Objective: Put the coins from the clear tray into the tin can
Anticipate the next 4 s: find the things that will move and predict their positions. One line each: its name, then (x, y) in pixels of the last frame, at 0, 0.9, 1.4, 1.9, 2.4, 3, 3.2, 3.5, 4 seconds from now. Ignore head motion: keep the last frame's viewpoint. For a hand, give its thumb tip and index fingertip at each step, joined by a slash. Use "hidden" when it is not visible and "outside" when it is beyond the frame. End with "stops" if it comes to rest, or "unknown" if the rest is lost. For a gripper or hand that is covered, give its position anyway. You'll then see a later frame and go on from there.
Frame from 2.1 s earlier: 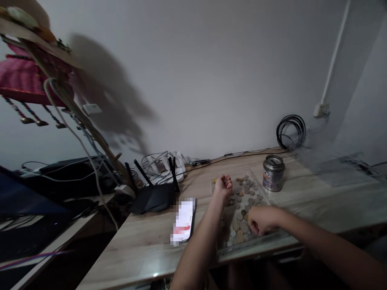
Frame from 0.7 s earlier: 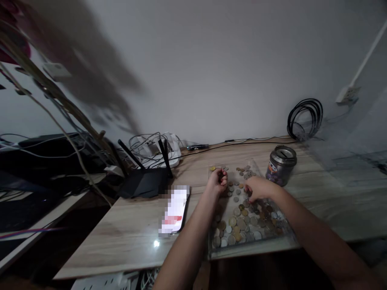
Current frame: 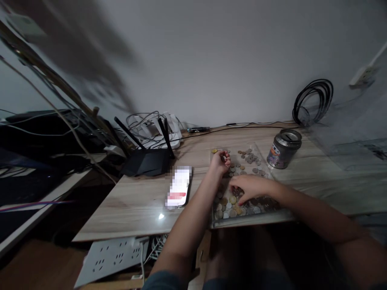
handful of coins: (223, 159) (230, 164) (229, 160) (229, 161) (232, 166) stops
left hand: (226, 151)/(225, 152) (237, 153)/(237, 158) (234, 152)/(233, 155) (234, 153)/(235, 156) (239, 154)/(240, 165) (241, 159)/(244, 160) (241, 153)/(243, 157) (242, 151)/(244, 158) (240, 158)/(243, 156)
right hand: (240, 205)/(232, 191) (238, 170)/(237, 168) (279, 207)/(269, 200) (274, 200)/(273, 203) (240, 157)/(242, 156) (289, 132)/(289, 134) (274, 135)/(270, 134) (243, 152)/(239, 152) (292, 135)/(291, 137)

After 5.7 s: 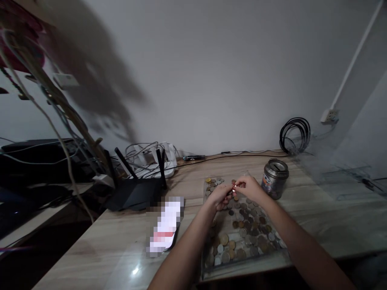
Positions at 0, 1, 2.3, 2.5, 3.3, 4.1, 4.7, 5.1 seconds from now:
right hand: (233, 187)/(234, 190) (234, 185)/(232, 184) (235, 186)/(233, 187) (256, 170)/(254, 168) (241, 180)/(239, 180) (280, 164)/(279, 165) (234, 188)/(234, 188) (279, 163)/(280, 164)

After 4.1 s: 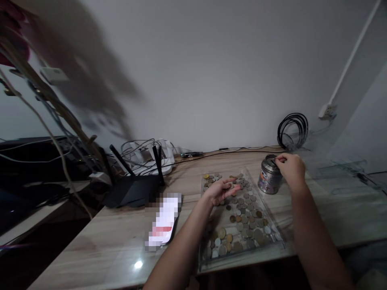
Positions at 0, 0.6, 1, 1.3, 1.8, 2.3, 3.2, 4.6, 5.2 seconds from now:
left hand: (231, 186)/(235, 179) (229, 179)/(234, 178) (228, 178)/(236, 179) (226, 177)/(234, 179) (224, 175)/(232, 178) (224, 174)/(234, 177) (219, 169)/(229, 171) (212, 189)/(216, 188) (218, 198)/(221, 198)
right hand: (277, 159)/(276, 160) (232, 183)/(231, 184) (276, 159)/(277, 159) (267, 158)/(266, 159) (233, 183)/(231, 185) (274, 158)/(273, 158) (277, 160)/(279, 162) (210, 232)/(206, 214) (219, 247)/(216, 239)

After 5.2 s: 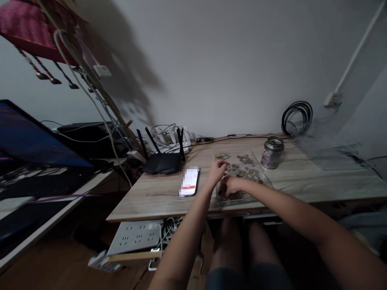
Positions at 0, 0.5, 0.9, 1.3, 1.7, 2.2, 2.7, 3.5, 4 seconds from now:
handful of coins: hidden hidden hidden (221, 187) (218, 185) (217, 186) (224, 187) (230, 186) (231, 185)
left hand: (228, 165)/(230, 166) (224, 169)/(227, 168) (223, 172)/(225, 170) (224, 179)/(223, 175) (219, 180)/(217, 174) (217, 181)/(216, 174) (223, 181)/(223, 179) (229, 179)/(229, 179) (230, 179)/(231, 175)
right hand: (228, 198)/(225, 194) (222, 194)/(220, 190) (230, 195)/(226, 192) (232, 179)/(231, 177) (232, 199)/(230, 199) (231, 200)/(229, 201) (237, 177)/(236, 176) (258, 197)/(257, 196) (252, 197)/(249, 196)

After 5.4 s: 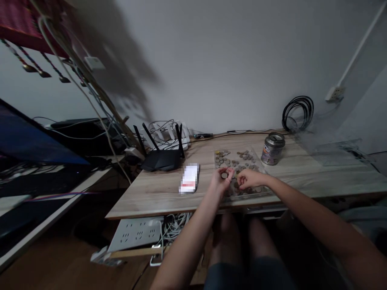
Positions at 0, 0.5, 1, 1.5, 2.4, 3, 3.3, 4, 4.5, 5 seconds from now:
handful of coins: (224, 176) (236, 160) (230, 157) (232, 159) (233, 160) (232, 159) (233, 158) (234, 160) stops
left hand: (224, 169)/(224, 166) (239, 153)/(243, 155) (232, 152)/(232, 150) (238, 152)/(239, 152) (239, 152)/(240, 155) (236, 155)/(239, 154) (238, 150)/(240, 154) (239, 156)/(240, 155) (240, 150)/(242, 156) (240, 155)/(243, 155)
right hand: (241, 188)/(241, 185) (235, 152)/(239, 157) (276, 134)/(276, 137) (239, 150)/(237, 151) (236, 157)/(236, 157) (275, 137)/(275, 138) (252, 140)/(250, 141) (276, 136)/(275, 135) (239, 151)/(234, 153) (277, 134)/(276, 135)

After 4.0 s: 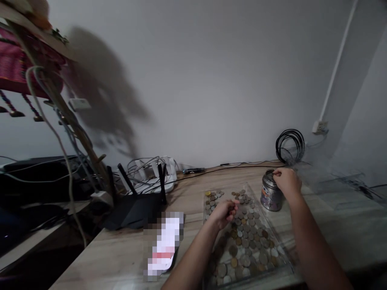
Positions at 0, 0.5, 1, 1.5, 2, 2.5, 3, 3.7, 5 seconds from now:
left hand: (237, 204)/(238, 201) (237, 196)/(239, 203) (237, 202)/(241, 202) (235, 192)/(237, 203) (232, 203)/(233, 200) (236, 204)/(238, 198) (236, 204)/(240, 199) (236, 203)/(236, 193) (234, 201)/(236, 194)
right hand: (277, 175)/(275, 174) (235, 197)/(230, 199) (277, 173)/(276, 173) (238, 189)/(235, 192) (273, 172)/(274, 175) (269, 171)/(268, 169) (242, 193)/(238, 194) (257, 177)/(254, 177) (245, 187)/(241, 184)

